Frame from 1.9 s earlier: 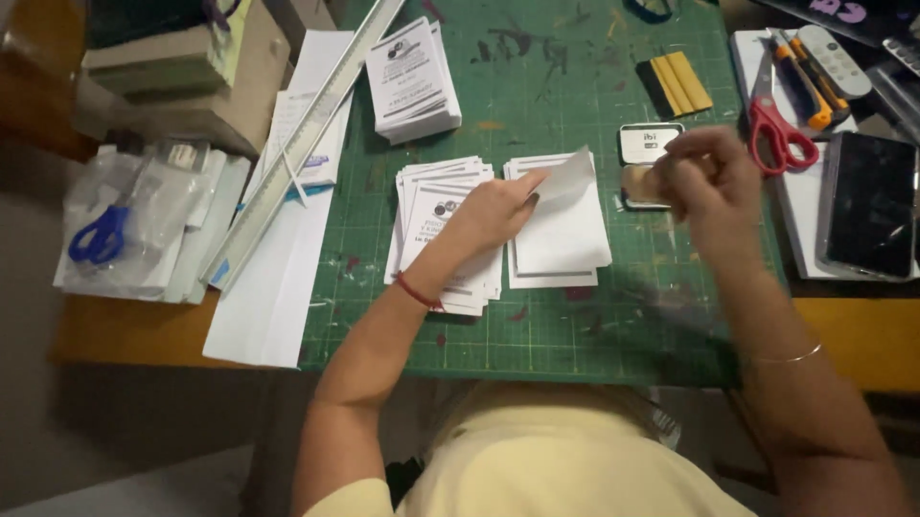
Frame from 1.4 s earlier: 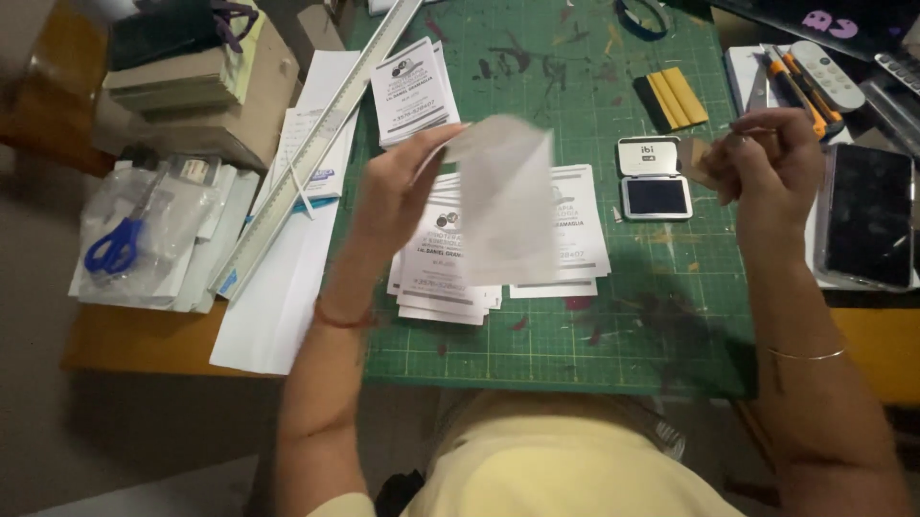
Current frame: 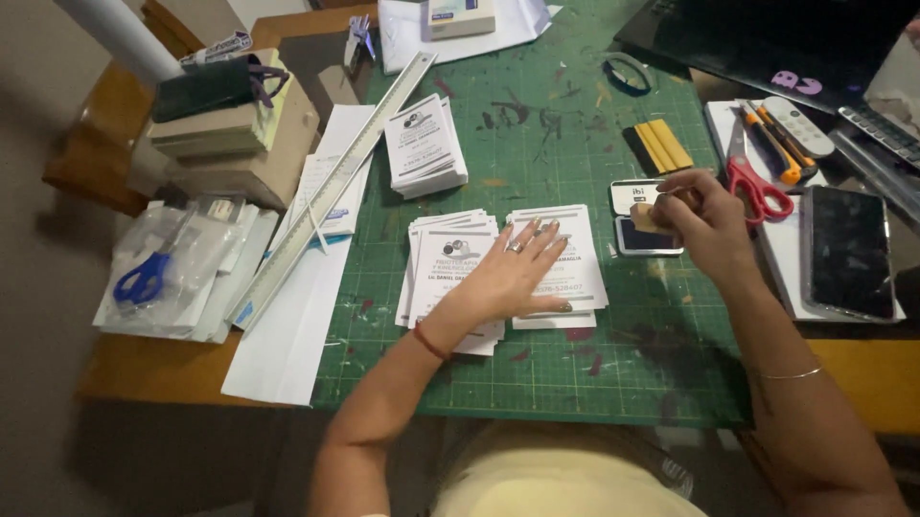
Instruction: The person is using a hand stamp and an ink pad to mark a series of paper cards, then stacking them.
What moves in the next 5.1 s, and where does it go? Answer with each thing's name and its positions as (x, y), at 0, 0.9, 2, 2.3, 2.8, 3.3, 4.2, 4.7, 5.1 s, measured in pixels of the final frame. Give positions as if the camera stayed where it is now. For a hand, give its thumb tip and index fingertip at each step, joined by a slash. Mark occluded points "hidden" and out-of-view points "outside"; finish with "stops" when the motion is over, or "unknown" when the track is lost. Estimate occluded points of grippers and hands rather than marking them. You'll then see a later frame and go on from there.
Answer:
small wooden hand stamp: (645, 218) (640, 223) (638, 225) (638, 225) (639, 227) (646, 222) (640, 228) (579, 281) (548, 284)
folded white printed card: (566, 260) (566, 260) (566, 260) (566, 260) (566, 260) (566, 260) (562, 264) (554, 241) (551, 234)
left hand: (569, 305)/(567, 239) (553, 310)/(559, 245) (553, 303)/(557, 242) (562, 303)/(564, 240) (646, 508)/(763, 450) (578, 310)/(582, 233) (548, 294)/(557, 241) (542, 239)/(541, 208) (541, 235)/(539, 207)
right hand: (665, 199)/(661, 191) (658, 203)/(653, 198) (656, 205)/(651, 199) (655, 205)/(650, 200) (655, 207)/(651, 203) (661, 203)/(658, 192) (648, 220)/(639, 202) (595, 270)/(578, 259) (557, 273)/(550, 261)

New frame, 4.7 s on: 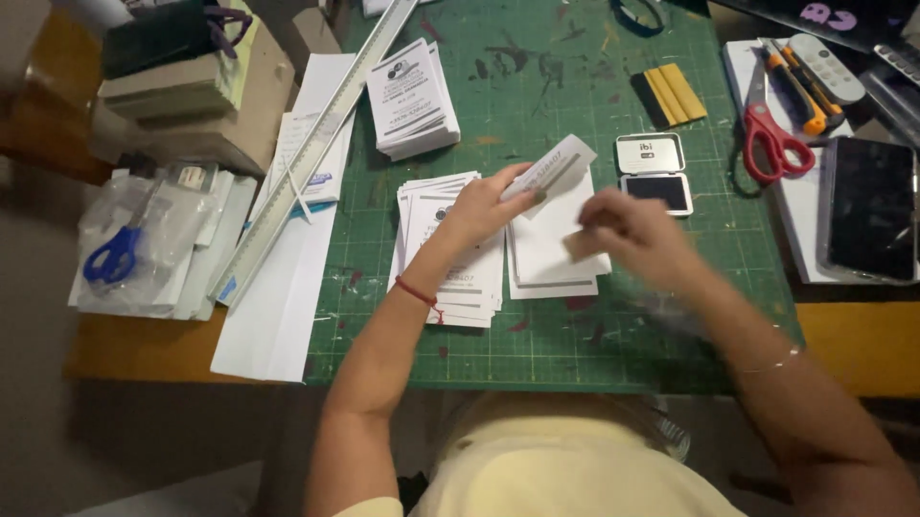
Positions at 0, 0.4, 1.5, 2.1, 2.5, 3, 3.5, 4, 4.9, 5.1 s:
small wooden hand stamp: (579, 246) (546, 249) (677, 173) (640, 196) (645, 187) (650, 186) (567, 240) (546, 247) (674, 166) (659, 173)
folded white printed card: (555, 204) (551, 196) (460, 257) (451, 244) stops
folded white printed card: hidden hidden (560, 227) (560, 227) (560, 227) (559, 224) (548, 219) (555, 194) (477, 157) (427, 242)
left hand: (540, 200)/(539, 165) (539, 196)/(537, 164) (427, 253)/(452, 211) (547, 277)/(555, 200) (543, 280)/(549, 202) (543, 237)/(548, 198) (524, 188)/(521, 184) (518, 190)/(521, 185) (416, 141)/(426, 152) (397, 198)/(416, 180)
right hand: (597, 233)/(579, 222) (556, 236)/(549, 224) (717, 148)/(715, 143) (648, 178)/(646, 160) (652, 175)/(650, 160) (662, 173)/(659, 153) (579, 231)/(568, 214) (555, 234)/(551, 223) (710, 145)/(710, 136) (690, 152)/(686, 148)

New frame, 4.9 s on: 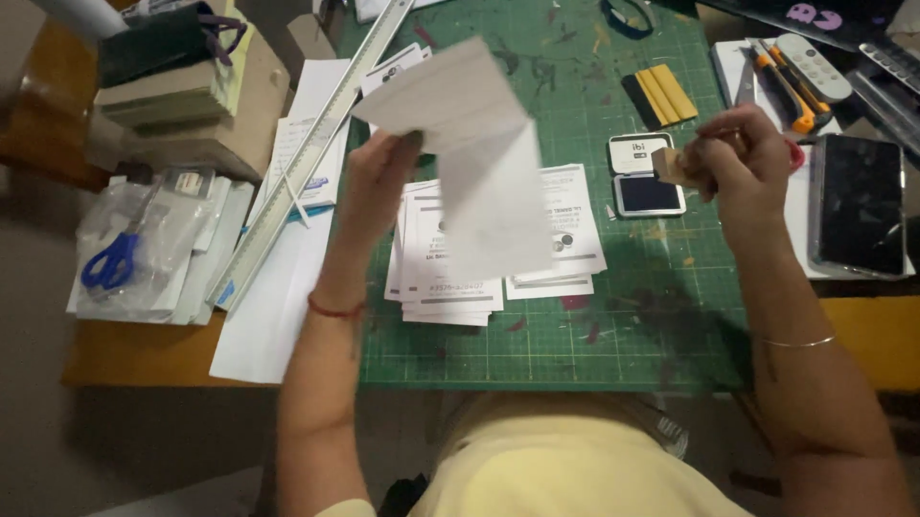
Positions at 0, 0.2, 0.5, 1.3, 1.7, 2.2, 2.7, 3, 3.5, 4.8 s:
small wooden hand stamp: (668, 165) (654, 172) (635, 194) (646, 191) (647, 191) (649, 188) (651, 180) (638, 189) (546, 245) (650, 178)
folded white printed card: (474, 158) (427, 242) (442, 256) (433, 237) (433, 237) (433, 237) (433, 237) (433, 237) (433, 237) hidden
folded white printed card: (569, 223) (569, 223) (569, 223) (569, 223) (569, 223) (558, 227) (557, 231) (550, 216) (543, 200) (445, 255)
left hand: (414, 143)/(424, 153) (396, 199)/(415, 182) (392, 252)/(424, 242) (544, 293)/(551, 209) (547, 285)/(553, 214) (541, 231)/(548, 195) (532, 212)/(535, 204) (521, 196)/(524, 201) (526, 187)/(519, 205) (404, 259)/(439, 244)
right hand: (704, 143)/(704, 135) (684, 151)/(680, 147) (646, 180)/(642, 164) (655, 182)/(650, 163) (655, 177)/(650, 161) (654, 181)/(651, 162) (660, 168)/(656, 151) (656, 169)/(646, 156) (548, 242)/(545, 225) (675, 155)/(669, 146)

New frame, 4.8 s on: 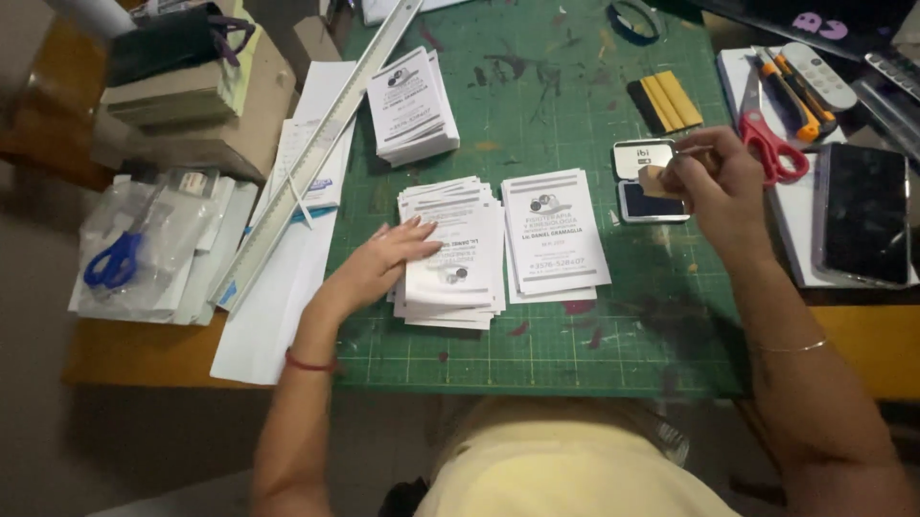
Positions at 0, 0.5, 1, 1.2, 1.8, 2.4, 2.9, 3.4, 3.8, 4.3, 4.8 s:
small wooden hand stamp: (654, 181) (647, 185) (647, 192) (648, 192) (647, 193) (646, 192) (555, 237) (626, 222) (681, 169) (655, 179) (644, 190)
folded white printed card: (448, 256) (436, 237) (436, 237) (436, 237) (436, 237) (436, 237) (436, 237) (436, 237) (436, 237) hidden hidden
folded white printed card: (556, 233) (556, 233) (556, 233) (556, 233) (559, 230) (557, 215) (554, 201) (556, 206) (494, 162) (448, 257) (443, 246)
left hand: (406, 258)/(441, 244) (532, 260)/(542, 199) (556, 295)/(554, 212) (553, 283)/(557, 210) (534, 234)/(548, 182) (526, 199)/(520, 214) (526, 198)/(527, 205) (525, 192)/(529, 202) (429, 152)/(442, 137) (403, 257)/(434, 247) (538, 255)/(546, 199)
right hand: (679, 158)/(674, 150) (662, 166)/(651, 152) (654, 177)/(650, 160) (657, 175)/(653, 158) (661, 175)/(655, 159) (668, 167)/(658, 162) (567, 227)/(555, 213) (648, 194)/(648, 183) (721, 140)/(714, 136) (678, 158)/(671, 149) (652, 179)/(648, 161)

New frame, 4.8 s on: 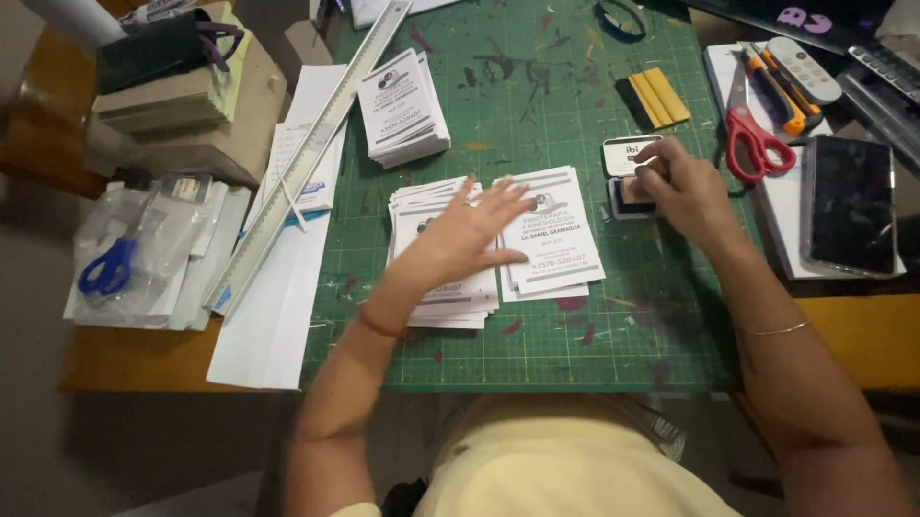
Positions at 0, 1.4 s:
left hand: (531, 258)/(538, 202) (666, 470)/(769, 388)

